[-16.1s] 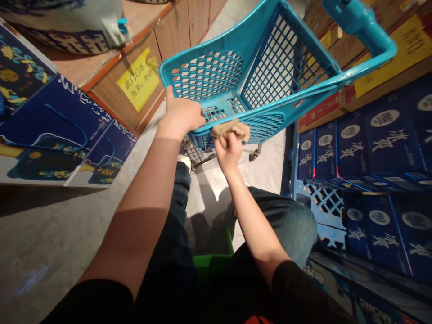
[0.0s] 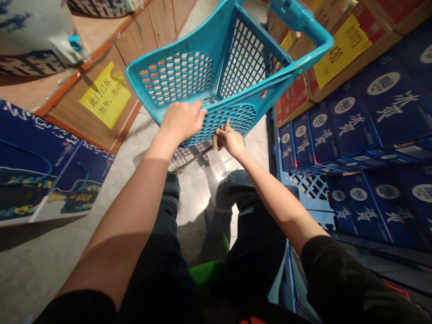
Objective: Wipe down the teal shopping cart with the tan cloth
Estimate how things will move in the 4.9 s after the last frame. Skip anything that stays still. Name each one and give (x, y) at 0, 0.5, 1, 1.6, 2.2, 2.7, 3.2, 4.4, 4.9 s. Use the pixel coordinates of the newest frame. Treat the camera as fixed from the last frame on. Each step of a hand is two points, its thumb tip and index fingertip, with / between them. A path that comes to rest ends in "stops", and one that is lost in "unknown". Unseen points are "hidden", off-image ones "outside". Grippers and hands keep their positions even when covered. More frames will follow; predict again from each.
teal shopping cart: (221, 79) (223, 83) (223, 83) (226, 83) (226, 85) (225, 84) (222, 81) (218, 91) (218, 93)
tan cloth: (220, 137) (248, 130) (257, 114) (252, 118) (256, 122) (246, 146) (240, 132) (240, 100) (187, 118)
left hand: (203, 111)/(197, 112) (202, 115)/(195, 115) (204, 115)/(197, 116) (204, 116)/(198, 118) (206, 116)/(200, 118) (205, 118)/(199, 120) (201, 118)/(196, 120) (184, 120)/(179, 129) (183, 125)/(180, 128)
right hand: (219, 137)/(216, 138) (246, 130)/(242, 130) (258, 110)/(255, 112) (251, 113)/(249, 114) (255, 121)/(253, 121) (238, 130)/(241, 130) (243, 117)/(243, 124) (225, 110)/(223, 107) (197, 131)/(184, 115)

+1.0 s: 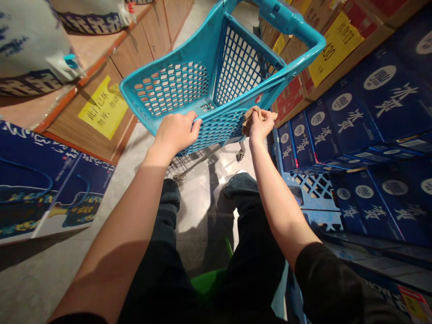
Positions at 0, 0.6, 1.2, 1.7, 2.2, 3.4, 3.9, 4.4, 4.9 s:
teal shopping cart: (216, 88) (218, 88) (219, 90) (217, 90) (215, 86) (211, 97) stops
tan cloth: (253, 116) (249, 121) (254, 124) (245, 149) (238, 135) (234, 104) (182, 125) (226, 111) (266, 95)
left hand: (198, 121)/(192, 122) (199, 123)/(194, 125) (201, 122)/(196, 124) (200, 124)/(195, 127) (196, 125)/(192, 127) (178, 128)/(175, 136) (178, 133)/(176, 136) (183, 132)/(182, 138) (181, 131)/(181, 136)
right hand: (254, 112)/(252, 114) (248, 116)/(246, 117) (252, 123)/(250, 123) (236, 133)/(239, 133) (240, 120)/(240, 127) (220, 115)/(217, 112) (192, 138)/(178, 122) (227, 124)/(222, 109) (261, 107)/(259, 87)

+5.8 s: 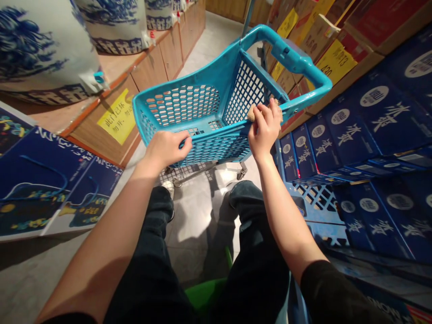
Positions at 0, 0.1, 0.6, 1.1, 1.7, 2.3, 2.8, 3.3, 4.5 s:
tan cloth: (253, 112) (253, 113) (245, 125) (251, 117) (253, 118) (246, 123) (262, 119) (223, 132) (165, 150)
left hand: (188, 140)/(185, 145) (184, 140)/(182, 144) (181, 144)/(179, 148) (181, 144)/(180, 148) (181, 143)/(180, 147) (182, 145)/(182, 149) (183, 145)/(183, 148) (179, 138)/(178, 142) (158, 145)/(164, 149)
right hand: (252, 123)/(246, 108) (253, 122)/(246, 112) (243, 130)/(237, 129) (253, 120)/(247, 118) (251, 122)/(247, 123) (242, 128)/(238, 128) (256, 123)/(251, 119) (222, 137)/(217, 134) (166, 155)/(166, 155)

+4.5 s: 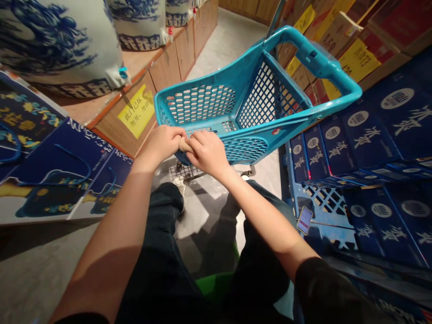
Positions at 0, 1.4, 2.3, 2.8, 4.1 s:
tan cloth: (185, 144) (208, 156) (203, 157) (203, 151) hidden
left hand: (179, 139)/(183, 144) (179, 141)/(193, 138) (181, 139)/(192, 145) (182, 139)/(186, 147) (180, 142)/(180, 149)
right hand: (186, 149)/(186, 149) (201, 168)/(190, 170) (196, 170)/(197, 175) (193, 168)/(195, 172) unknown

